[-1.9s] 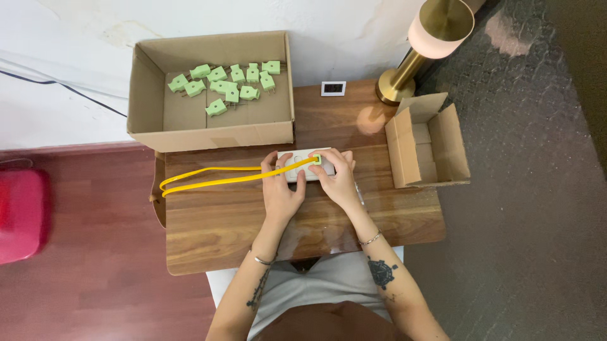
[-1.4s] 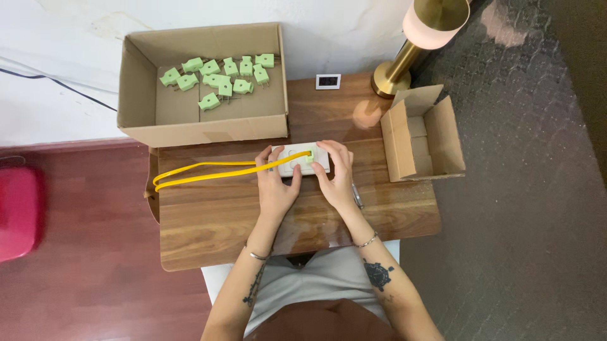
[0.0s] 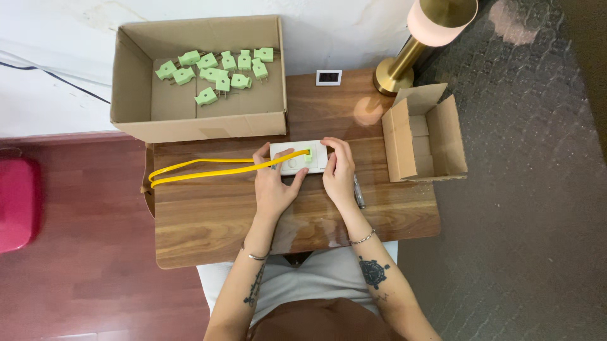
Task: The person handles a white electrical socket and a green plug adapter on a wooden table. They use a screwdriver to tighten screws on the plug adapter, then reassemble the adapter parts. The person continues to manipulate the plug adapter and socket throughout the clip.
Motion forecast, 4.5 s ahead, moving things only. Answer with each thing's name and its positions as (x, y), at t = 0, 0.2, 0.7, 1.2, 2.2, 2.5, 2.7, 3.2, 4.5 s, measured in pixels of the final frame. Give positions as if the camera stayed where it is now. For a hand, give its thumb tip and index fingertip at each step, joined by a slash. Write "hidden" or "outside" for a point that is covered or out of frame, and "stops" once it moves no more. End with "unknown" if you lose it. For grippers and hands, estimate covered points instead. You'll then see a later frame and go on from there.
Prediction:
left hand: (308, 170)/(293, 151) (308, 171)/(293, 150) (307, 169)/(293, 150) (306, 168)/(293, 150) (297, 167)/(290, 150) (297, 167)/(291, 149) (298, 169)/(291, 150) (289, 161)/(280, 145) (284, 162)/(277, 147)

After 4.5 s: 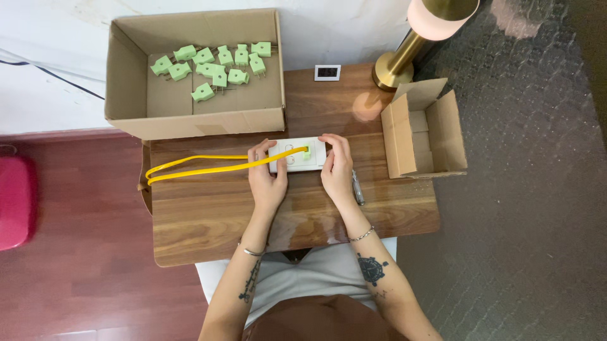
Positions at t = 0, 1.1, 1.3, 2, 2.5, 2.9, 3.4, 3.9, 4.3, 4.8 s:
left hand: (282, 158)/(275, 143) (280, 158)/(276, 143) (279, 158)/(276, 144) (279, 158)/(276, 144) (279, 158)/(276, 144) (281, 159)/(277, 146) (305, 169)/(286, 143) stops

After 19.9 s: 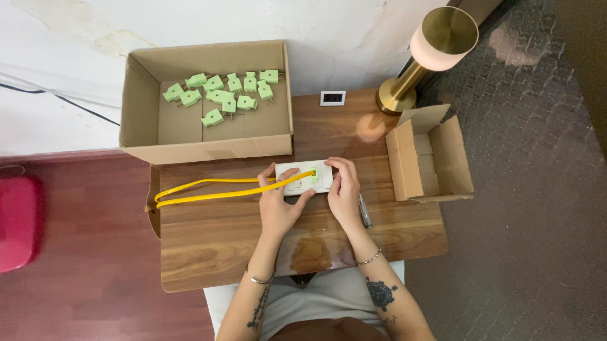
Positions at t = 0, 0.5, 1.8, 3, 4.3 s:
left hand: (317, 192)/(298, 170) (317, 192)/(299, 171) (313, 190)/(300, 171) (295, 181)/(282, 165) (297, 181)/(284, 164)

